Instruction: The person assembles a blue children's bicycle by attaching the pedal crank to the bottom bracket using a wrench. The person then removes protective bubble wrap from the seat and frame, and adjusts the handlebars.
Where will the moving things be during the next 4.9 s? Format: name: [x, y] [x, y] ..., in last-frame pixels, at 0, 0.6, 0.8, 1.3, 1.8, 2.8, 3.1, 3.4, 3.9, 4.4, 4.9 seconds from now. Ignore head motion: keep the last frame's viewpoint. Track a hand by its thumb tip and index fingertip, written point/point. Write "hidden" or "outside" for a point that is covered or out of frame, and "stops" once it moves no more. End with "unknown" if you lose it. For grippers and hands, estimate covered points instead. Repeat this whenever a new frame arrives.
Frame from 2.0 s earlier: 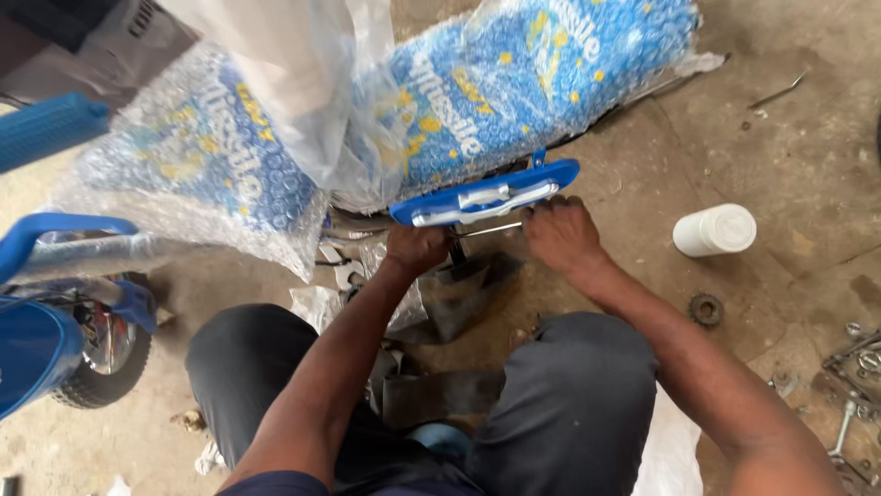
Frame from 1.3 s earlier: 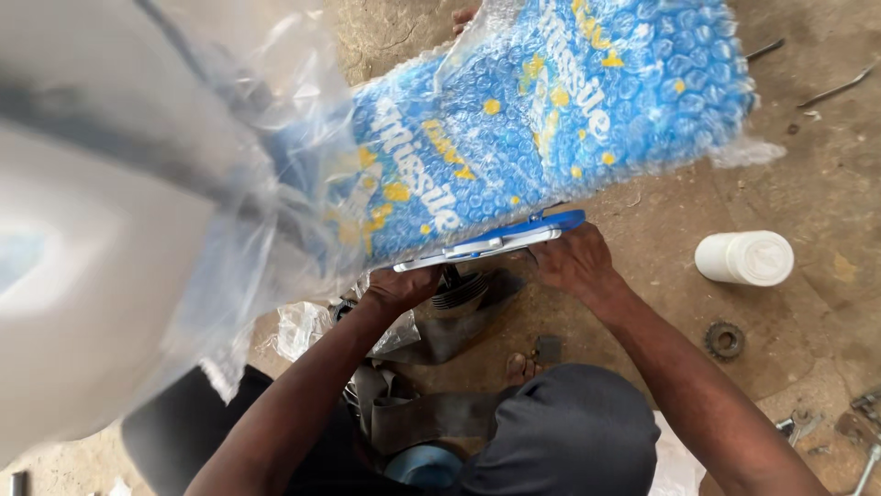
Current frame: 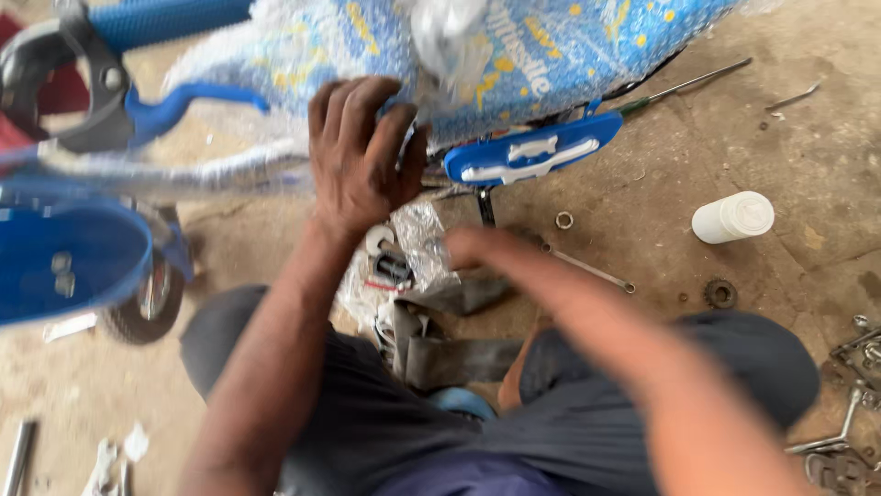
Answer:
blue children's bicycle: [379, 110] [352, 103] [353, 105] [357, 114] [360, 114] [324, 121] [338, 125] stops
long flat steel spanner: hidden hidden hidden hidden [506, 289] hidden hidden [423, 314] [442, 307] [432, 305] [418, 300]
black pedal with orange reflector: [392, 269] [392, 269] [392, 269] [392, 269] [392, 269] [392, 269] [382, 267] [396, 273] [417, 258] [413, 254] [394, 251]
clear plastic bag: [423, 245] [418, 253] [434, 254] [438, 254] [433, 246] [430, 215] stops
left hand: [422, 121]/[407, 107] [415, 109]/[371, 48] [414, 115]/[375, 51] [398, 123]/[375, 59] [415, 127]/[387, 57] [294, 144]/[285, 147] [326, 201]/[320, 205] [351, 230]/[341, 233] [367, 195]/[373, 202] [371, 207]/[377, 209] [380, 223]/[391, 228]
right hand: [452, 261]/[456, 253] [428, 269]/[432, 263] [433, 295]/[432, 290] [462, 278]/[445, 259] [456, 287]/[439, 269] [386, 270]/[380, 250] [386, 270]/[388, 264] [380, 260]/[387, 272] [413, 252]/[415, 261] [411, 251]/[410, 258] [404, 249]/[407, 262]

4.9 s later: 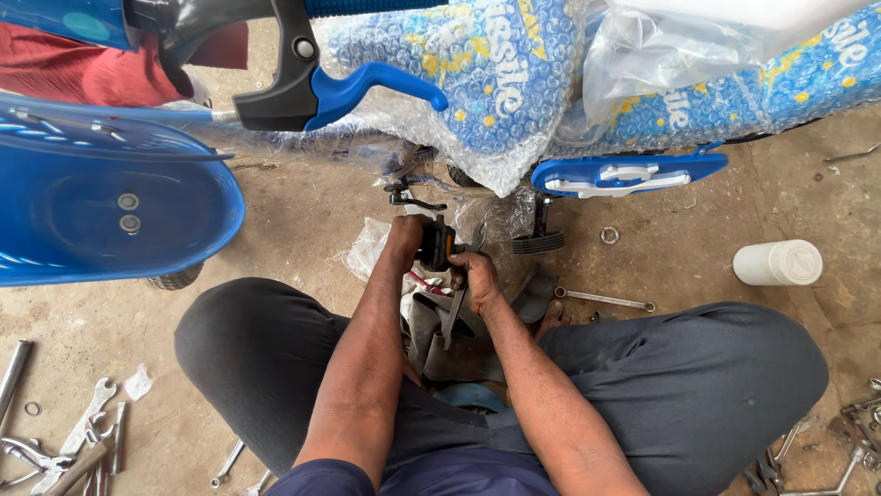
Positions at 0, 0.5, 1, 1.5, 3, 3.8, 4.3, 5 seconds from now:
long flat steel spanner: [456, 300] [457, 297] [454, 295] [475, 277] [514, 214] [361, 229] [552, 227] [513, 228]
black pedal with orange reflector: [436, 245] [446, 246] stops
left hand: [430, 215]/[439, 222] [460, 227]/[454, 214] [459, 227]/[449, 215] [461, 228]/[443, 213] [463, 225]/[448, 207] [460, 229]/[446, 219] [464, 228]/[449, 206] [458, 228]/[447, 207]
right hand: [451, 247]/[452, 260] [462, 228]/[459, 243] [463, 230]/[456, 241] [494, 222]/[479, 236] [493, 206]/[495, 207] [365, 226]/[364, 227] [575, 211]/[562, 209] [539, 212]/[522, 209]

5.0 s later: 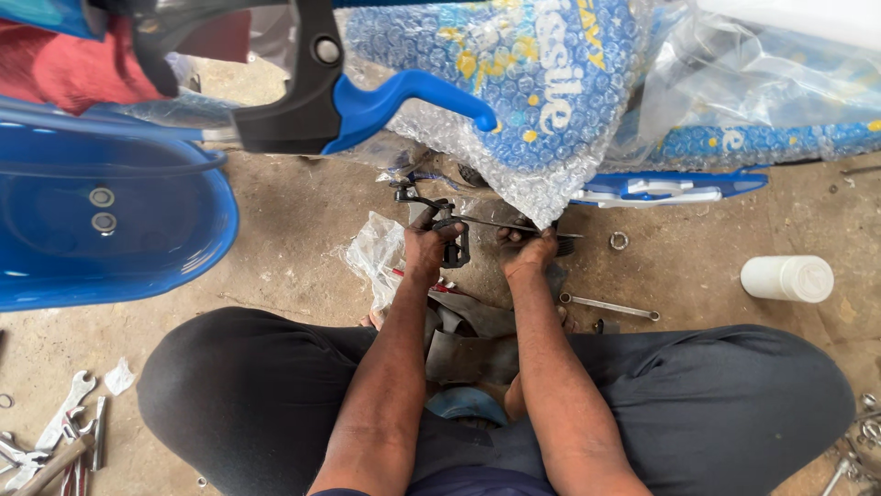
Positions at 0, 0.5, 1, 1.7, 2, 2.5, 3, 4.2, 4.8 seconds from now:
long flat steel spanner: [520, 227] [526, 218] [364, 217] [381, 198] [433, 180] [462, 171] [528, 175] [512, 191] [524, 190]
black pedal with orange reflector: [453, 242] [452, 243] [451, 239] [377, 227] [345, 221] [382, 220] [429, 218] [439, 223] [461, 228]
black crank arm: [423, 200] [423, 200] [423, 200] [397, 191] [373, 199] [390, 190] [414, 190] [418, 192] [429, 191]
left hand: [462, 224]/[450, 200] [461, 223]/[447, 197] [462, 217]/[427, 214] [395, 198]/[378, 208] [364, 216]/[342, 208] [395, 208]/[376, 196] [440, 207]/[429, 199] [449, 212]/[441, 206] [473, 218]/[462, 211]
right hand: [549, 212]/[531, 208] [543, 200]/[533, 197] [362, 217]/[370, 214] [388, 221]/[389, 213] [436, 180]/[436, 172] [469, 155]/[465, 161] [534, 160]/[516, 168] [528, 177]/[511, 178] [516, 185]/[514, 184]

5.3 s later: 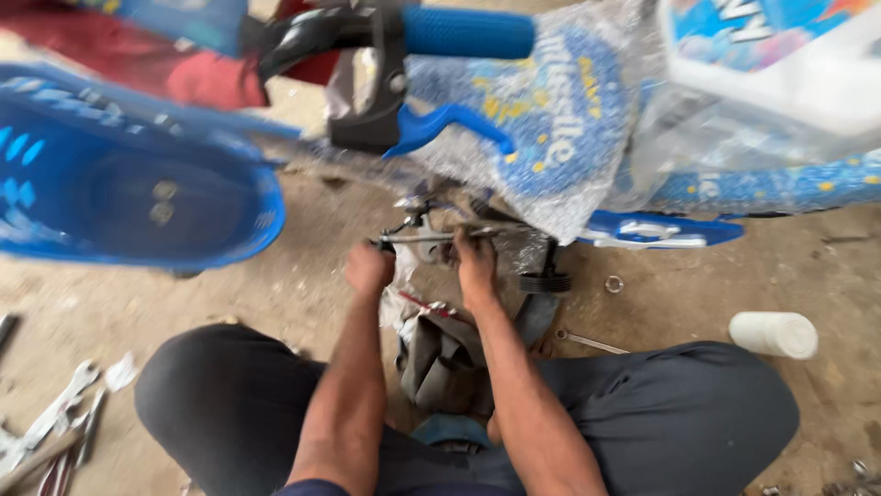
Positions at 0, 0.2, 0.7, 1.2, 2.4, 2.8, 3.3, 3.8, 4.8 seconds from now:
long flat steel spanner: [454, 236] [451, 226] [425, 204] [525, 230] [535, 253] [516, 240] [379, 269] [390, 263] [553, 251]
black pedal with orange reflector: [381, 256] [373, 261] [393, 267] [452, 266] [473, 271] [460, 255] [475, 273] [477, 275] [475, 267]
black crank arm: [399, 227] [395, 225] [392, 238] [436, 234] [447, 234] stops
left hand: [387, 250]/[376, 248] [382, 251]/[369, 250] [401, 254]/[406, 247] [464, 251]/[459, 247] [486, 261]/[468, 258] [479, 254]/[462, 258] [484, 264]/[480, 266] [491, 266]/[484, 257] [487, 253]/[473, 254]
right hand: [459, 227]/[450, 232] [463, 217]/[460, 226] [418, 199]/[418, 201] [542, 215]/[543, 211] [591, 236]/[575, 226] [497, 236]/[499, 230] [375, 272]/[365, 260] [320, 283]/[317, 277] [595, 234]/[593, 245]

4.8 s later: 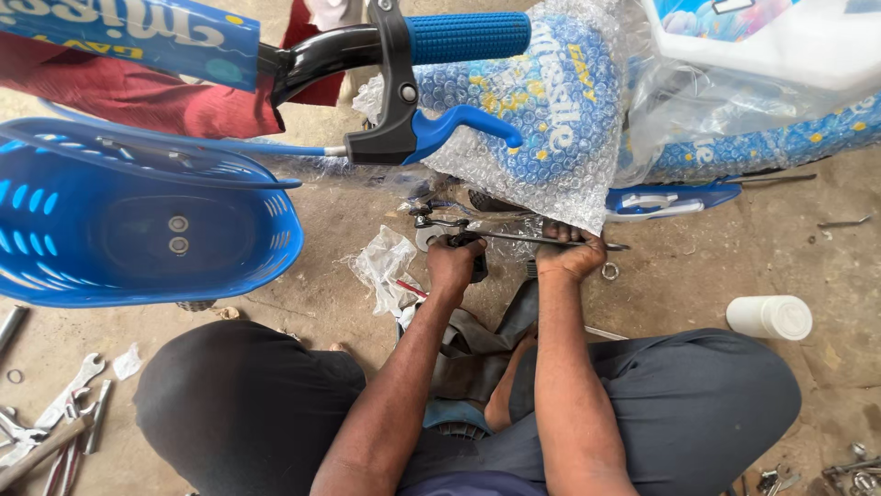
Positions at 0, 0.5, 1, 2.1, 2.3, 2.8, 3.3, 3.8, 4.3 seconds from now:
long flat steel spanner: [546, 240] [520, 234] hidden [564, 237] [562, 236] [543, 240] [529, 234] [513, 225] [491, 222]
black pedal with orange reflector: [471, 256] [470, 258] [474, 263] [473, 258] [473, 258] [470, 258] [448, 248] [471, 262] [476, 263]
right hand: [587, 222]/[586, 232] [558, 216]/[548, 208] [335, 216]/[330, 209] [616, 214]/[599, 211] [603, 216]/[588, 214] [591, 220]/[577, 216] [434, 251]/[440, 235] [477, 216]/[480, 212] [507, 195]/[509, 191]

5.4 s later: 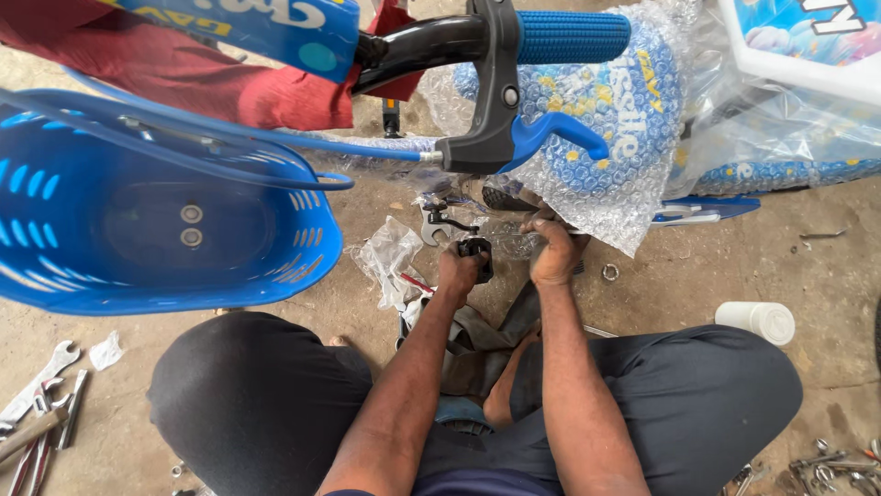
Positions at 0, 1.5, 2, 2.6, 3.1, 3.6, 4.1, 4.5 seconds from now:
long flat steel spanner: [544, 214] hidden [512, 234] [536, 233] [531, 237] [531, 222] hidden hidden
black pedal with orange reflector: [476, 258] [484, 276] [478, 261] [476, 258] [477, 260] [481, 257] [485, 278] [480, 266]
right hand: [540, 220]/[541, 207] [300, 280]/[295, 269] [527, 237]/[529, 235] [567, 222]/[573, 216] [571, 216]/[574, 221] [508, 228]/[524, 217] [322, 267]/[321, 263] [321, 270]/[316, 244]

